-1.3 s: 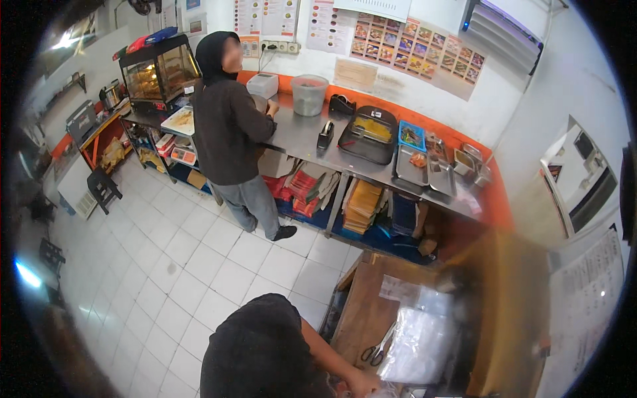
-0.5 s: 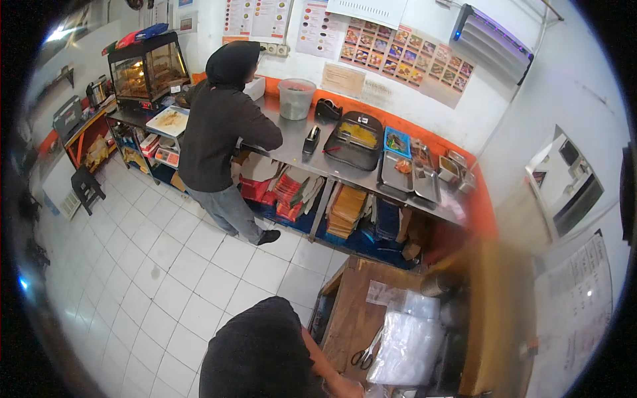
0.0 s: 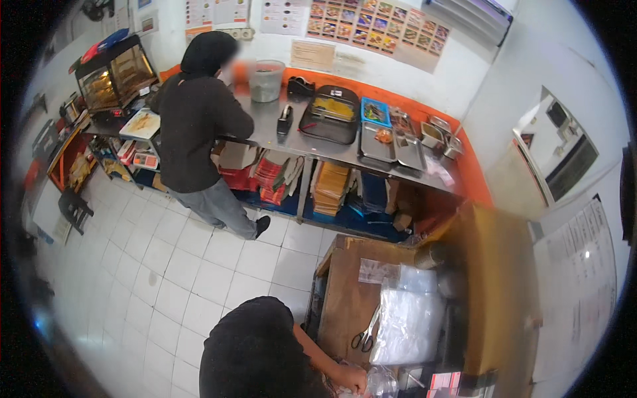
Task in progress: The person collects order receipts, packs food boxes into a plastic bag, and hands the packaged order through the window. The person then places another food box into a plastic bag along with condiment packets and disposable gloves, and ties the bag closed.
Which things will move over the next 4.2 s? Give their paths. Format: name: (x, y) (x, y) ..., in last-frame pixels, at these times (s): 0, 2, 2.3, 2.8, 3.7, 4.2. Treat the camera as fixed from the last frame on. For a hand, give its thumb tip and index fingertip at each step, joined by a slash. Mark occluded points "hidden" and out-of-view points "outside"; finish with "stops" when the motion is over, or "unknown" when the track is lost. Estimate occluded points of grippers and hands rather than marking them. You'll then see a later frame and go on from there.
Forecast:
orange and navy food box in a tied plastic bag: (376, 384) (339, 386) (347, 392) (357, 396) (354, 394) (352, 393)
left hand: (353, 392)/(357, 390) (355, 385)/(357, 385) (365, 387)/(365, 386) (353, 386)/(364, 382) outside outside/(317, 390)
right hand: outside/(372, 397) (355, 387)/(365, 385) (361, 389)/(368, 388) outside outside outside

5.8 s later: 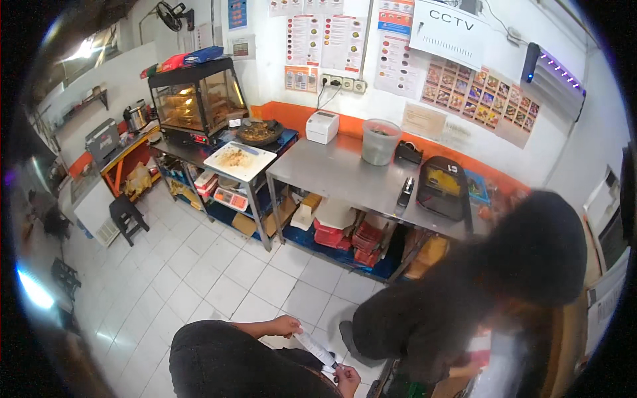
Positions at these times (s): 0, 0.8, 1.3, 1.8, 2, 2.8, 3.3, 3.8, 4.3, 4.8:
white order receipt: (317, 350) (321, 227) (386, 198) (403, 199) (404, 201) (412, 214) (455, 313) outside outside outside
left hand: (303, 330)/(299, 333) (323, 239)/(327, 236) (384, 211)/(386, 211) (400, 214)/(402, 216) (402, 213)/(404, 216) (409, 219)/(409, 223) (450, 318)/(449, 322) outside outside outside
right hand: (340, 367)/(340, 366) (332, 243)/(331, 243) (413, 201)/(413, 204) (403, 211)/(401, 215) (399, 222)/(397, 228) (398, 237)/(397, 243) (427, 328)/(419, 330) outside outside outside

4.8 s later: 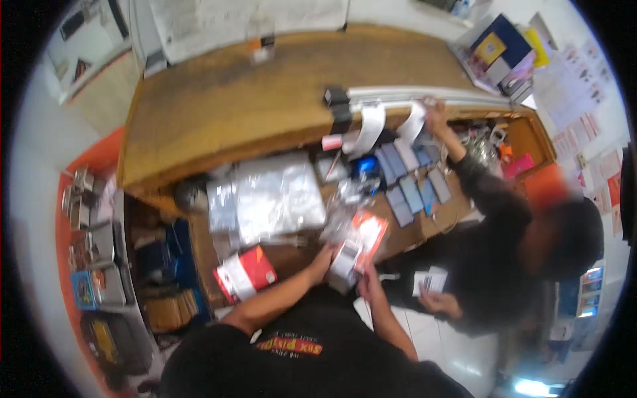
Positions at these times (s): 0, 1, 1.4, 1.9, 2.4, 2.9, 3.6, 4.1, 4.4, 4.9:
orange and navy food box in a tied plastic bag: (359, 245) (501, 93) (489, 63) (463, 55) (466, 54) (463, 33) outside stops
white order receipt: (346, 258) (480, 107) (472, 63) (476, 60) (479, 56) (482, 53) outside outside outside outside
left hand: (340, 246)/(346, 241) (250, 92)/(241, 66) (184, 106)/(166, 105) (169, 155)/(157, 172) (178, 177)/(175, 185) (161, 172)/(166, 173) (165, 160)/(172, 157) (172, 153)/(179, 150) (165, 160)/(168, 159) (171, 157)/(177, 155)
right hand: (368, 261)/(360, 252) (495, 129)/(490, 108) (488, 79)/(490, 74) (476, 82)/(477, 58) (482, 78)/(477, 58) (495, 45)/(479, 36) outside (456, 0)/outside outside outside

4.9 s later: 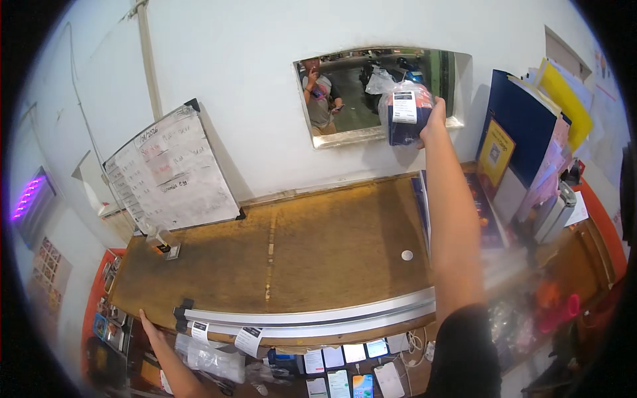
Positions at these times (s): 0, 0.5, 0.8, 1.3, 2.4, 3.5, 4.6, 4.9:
orange and navy food box in a tied plastic bag: (406, 113) (402, 111) (401, 109) (385, 96) hidden hidden hidden hidden
red food box with a receipt band: (165, 382) (165, 382) (165, 382) (165, 382) (174, 384) (195, 395) stops
clear plastic bag: hidden hidden hidden hidden (205, 353) (215, 348) outside outside
left hand: (140, 306)/(151, 302) (140, 306)/(150, 301) (139, 306)/(151, 301) (143, 308)/(152, 302) (170, 376)/(180, 377) (221, 354)/(220, 351) outside/(215, 387) outside
right hand: (438, 95)/(423, 97) (424, 89)/(408, 97) (424, 90)/(409, 101) (435, 108)/(442, 115) (192, 389)/(204, 387) outside outside outside

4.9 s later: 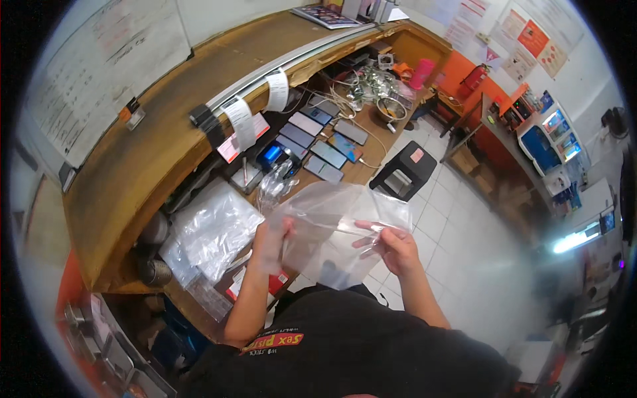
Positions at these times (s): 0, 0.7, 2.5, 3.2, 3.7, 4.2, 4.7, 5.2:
red food box with a receipt band: (255, 284) (255, 284) (255, 284) (255, 284) (255, 284) (255, 284) (260, 286) (267, 249)
clear plastic bag: (333, 231) (387, 186) (341, 229) (340, 300) (360, 324) (322, 329) (290, 315) (263, 297)
left hand: (286, 219)/(290, 218) (365, 213)/(359, 215) (304, 254)/(297, 258) (339, 355)/(333, 358) (326, 354)/(325, 354) (299, 349)/(276, 349) (246, 302)/(249, 298) (258, 290)/(235, 293)
right hand: (387, 230)/(366, 232) (362, 217)/(361, 217) (360, 195)/(361, 189) (342, 254)/(337, 254) (374, 279)/(364, 280) (299, 257)/(295, 253) (268, 275)/(261, 271) (280, 231)/(269, 232)

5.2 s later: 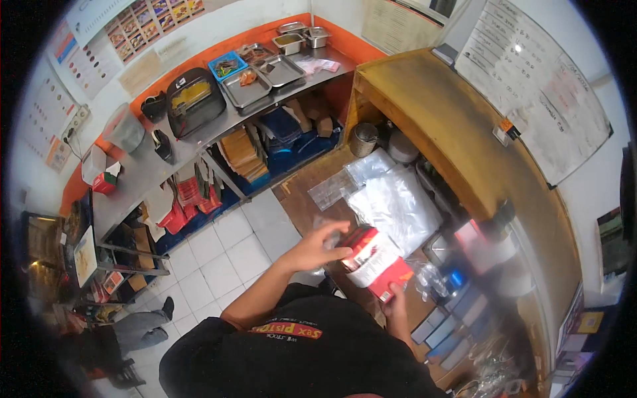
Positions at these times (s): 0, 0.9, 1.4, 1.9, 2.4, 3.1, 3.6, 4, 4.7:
red food box with a receipt band: (376, 264) (346, 259) (350, 257) (352, 264) (359, 268) (363, 279) stops
clear plastic bag: (333, 249) (313, 255) (319, 260) (334, 255) (349, 259) (348, 264) (369, 278) (384, 285) (380, 277)
small clear plastic packet: hidden (418, 272) (418, 272) (418, 272) (418, 272) (418, 272) (418, 272) (413, 267) (420, 256)
left hand: (346, 250)/(345, 224) (313, 234)/(320, 237) (302, 252)/(302, 247) (335, 232)/(338, 228) (353, 246)/(353, 247) (350, 223)/(350, 226) (367, 271)/(374, 262) (362, 278)/(374, 269) (355, 253)/(361, 246)
right hand: (389, 279)/(388, 266) (367, 267)/(360, 259) (368, 267)/(364, 258) (367, 276)/(370, 262) (370, 277)/(372, 263) (378, 293)/(395, 292) (374, 307)/(375, 304) (424, 266)/(428, 261) (435, 252)/(434, 242)

